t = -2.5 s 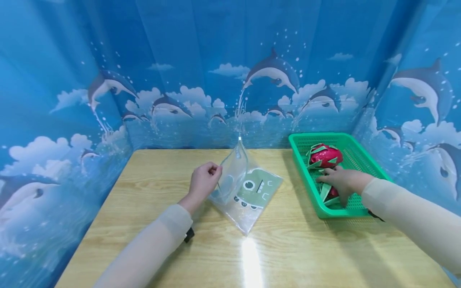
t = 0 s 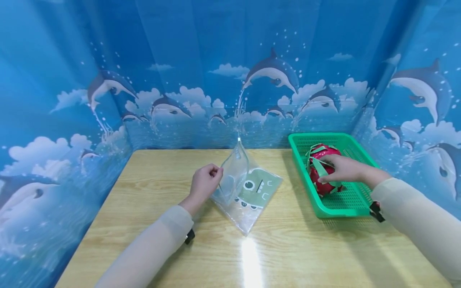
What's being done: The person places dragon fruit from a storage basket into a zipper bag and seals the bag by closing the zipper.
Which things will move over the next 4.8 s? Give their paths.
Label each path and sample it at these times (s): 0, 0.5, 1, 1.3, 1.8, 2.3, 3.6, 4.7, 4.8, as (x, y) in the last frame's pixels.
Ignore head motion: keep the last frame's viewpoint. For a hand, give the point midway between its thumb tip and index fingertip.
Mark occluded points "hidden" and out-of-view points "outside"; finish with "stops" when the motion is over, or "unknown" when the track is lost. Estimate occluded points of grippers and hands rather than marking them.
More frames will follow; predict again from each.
red dragon fruit with green scales: (325, 179) (325, 180) (324, 181) (324, 180) (324, 178) (325, 165) (299, 145) (261, 153) (258, 153)
right hand: (317, 170) (317, 174) (316, 176) (317, 175) (320, 171) (323, 158) (301, 140) (269, 146) (266, 146)

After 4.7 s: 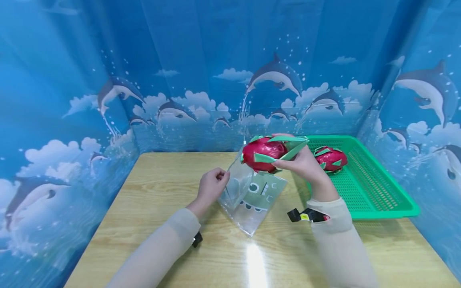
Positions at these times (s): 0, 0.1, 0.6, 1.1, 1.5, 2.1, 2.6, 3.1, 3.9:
red dragon fruit with green scales: (264, 154) (261, 155) (252, 158) (250, 165) (250, 169) (251, 171) (251, 174) (248, 173) (246, 171)
right hand: (272, 148) (269, 148) (260, 151) (258, 157) (258, 162) (255, 166) (252, 170) (251, 167) (249, 161)

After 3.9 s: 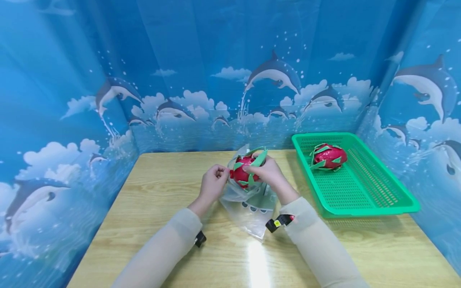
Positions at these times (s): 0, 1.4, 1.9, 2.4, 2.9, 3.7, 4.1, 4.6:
red dragon fruit with green scales: (246, 170) (243, 174) (244, 176) (246, 178) (246, 181) stops
right hand: (248, 160) (239, 172) (243, 170) (246, 171) (247, 174) (252, 174) (262, 164) (265, 169)

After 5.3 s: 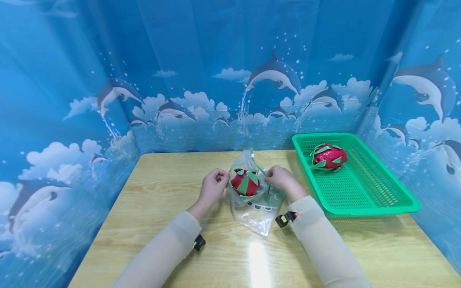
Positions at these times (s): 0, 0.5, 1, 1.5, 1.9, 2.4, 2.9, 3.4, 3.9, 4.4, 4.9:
clear zipper bag with green cartoon print: (256, 197) (255, 197) (258, 195) (258, 192) (259, 187) (259, 186) (261, 184) (258, 186) (257, 186) (255, 185) (253, 183)
red dragon fruit with green scales: (246, 183) (245, 183) (246, 177) (245, 171) (246, 168) (246, 169) (249, 170) (245, 175) stops
left hand: (228, 176) (226, 176) (222, 173) (218, 167) (215, 166) (213, 166) (215, 166) (215, 167) (215, 165) (213, 161) (213, 159)
right hand: (265, 181) (266, 182) (267, 174) (268, 167) (270, 161) (270, 157) (270, 154) (267, 153) (267, 152) (267, 150) (268, 148)

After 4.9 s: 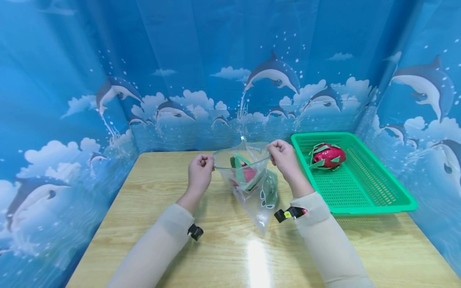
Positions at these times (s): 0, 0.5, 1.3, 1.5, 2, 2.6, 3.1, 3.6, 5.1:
clear zipper bag with green cartoon print: (252, 182) (249, 179) (243, 177) (241, 176) (237, 174) (229, 172) (223, 169) (221, 165) (208, 160)
red dragon fruit with green scales: (243, 174) (244, 177) (240, 178) (238, 178) (232, 179) (222, 179) (215, 178) (214, 177) (200, 178)
left hand: (212, 158) (210, 152) (205, 149) (203, 147) (202, 142) (197, 136) (194, 131) (192, 126) (189, 105)
right hand: (267, 148) (269, 143) (265, 142) (265, 141) (266, 141) (260, 145) (255, 147) (255, 144) (243, 147)

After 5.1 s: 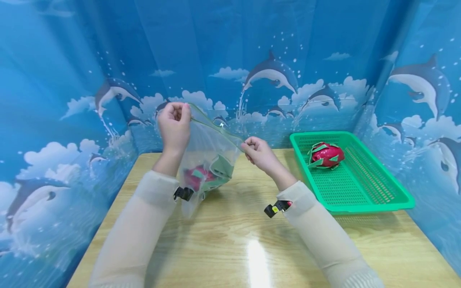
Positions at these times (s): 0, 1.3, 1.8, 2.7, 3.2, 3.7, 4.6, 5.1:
clear zipper bag with green cartoon print: (207, 160) (219, 168) (223, 172) (230, 176) stops
red dragon fruit with green scales: (200, 178) (206, 181) (210, 182) (214, 183) (209, 181) stops
left hand: (188, 105) (206, 129) (212, 140) (220, 153) (227, 155) (230, 159) (226, 163) (227, 164)
right hand: (242, 147) (261, 150) (268, 153) (276, 159) (273, 160) (273, 162) stops

